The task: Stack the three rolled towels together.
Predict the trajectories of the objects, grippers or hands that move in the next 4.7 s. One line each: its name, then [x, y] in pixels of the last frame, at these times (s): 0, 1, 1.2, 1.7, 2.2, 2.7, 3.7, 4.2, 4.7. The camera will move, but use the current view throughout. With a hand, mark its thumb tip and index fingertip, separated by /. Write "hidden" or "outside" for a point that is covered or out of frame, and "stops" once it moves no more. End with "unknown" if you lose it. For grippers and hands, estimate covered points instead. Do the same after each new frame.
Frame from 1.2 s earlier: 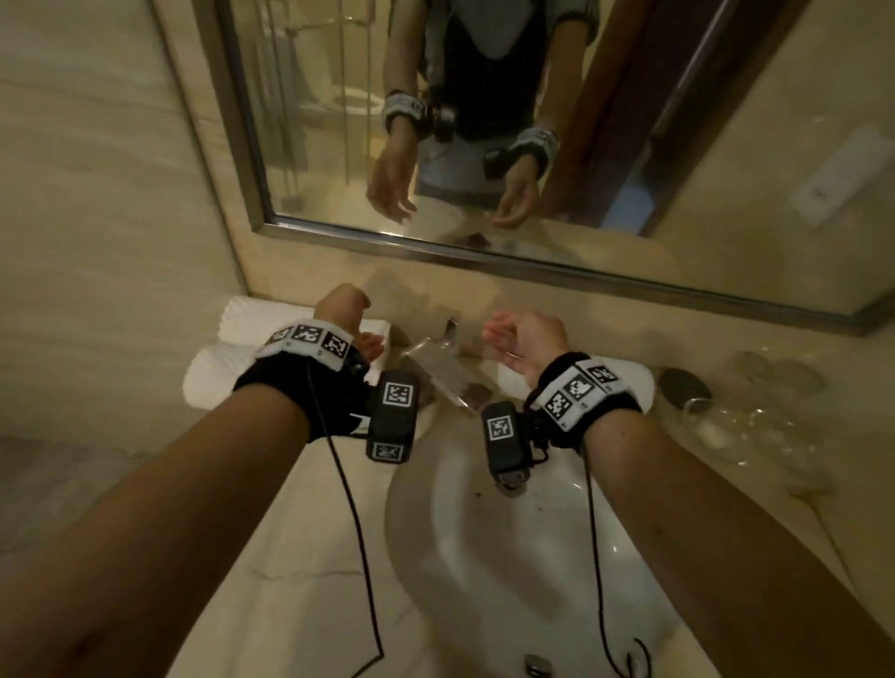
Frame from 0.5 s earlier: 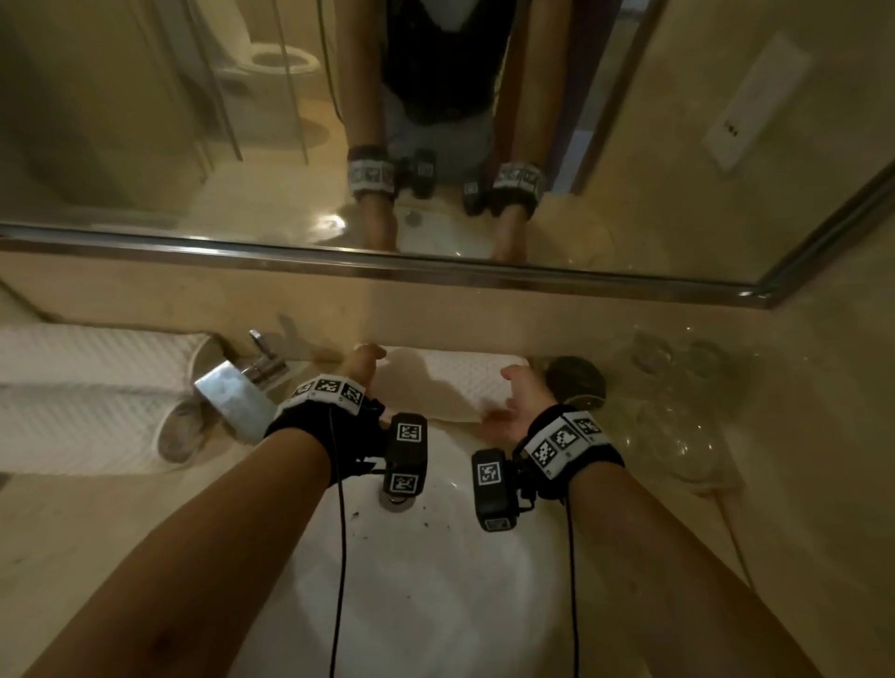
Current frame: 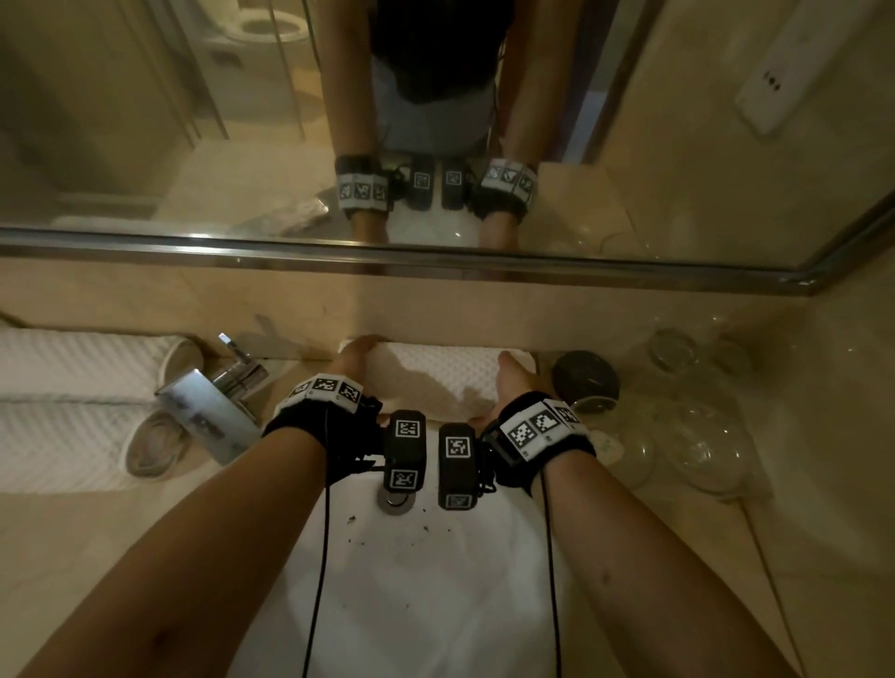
rolled white towel: [436, 380] [345, 508] [201, 575] outside outside outside outside outside outside
left hand: [379, 339]/[377, 352] [250, 377]/[283, 408] [105, 423]/[147, 455] outside outside outside outside outside outside
right hand: [501, 345]/[513, 366] [491, 364]/[458, 375] [406, 385]/[384, 392] outside/[41, 432] [114, 512]/[144, 515] [82, 484]/[145, 479] [17, 491]/[97, 489] [41, 472]/[166, 463] [67, 451]/[165, 424]

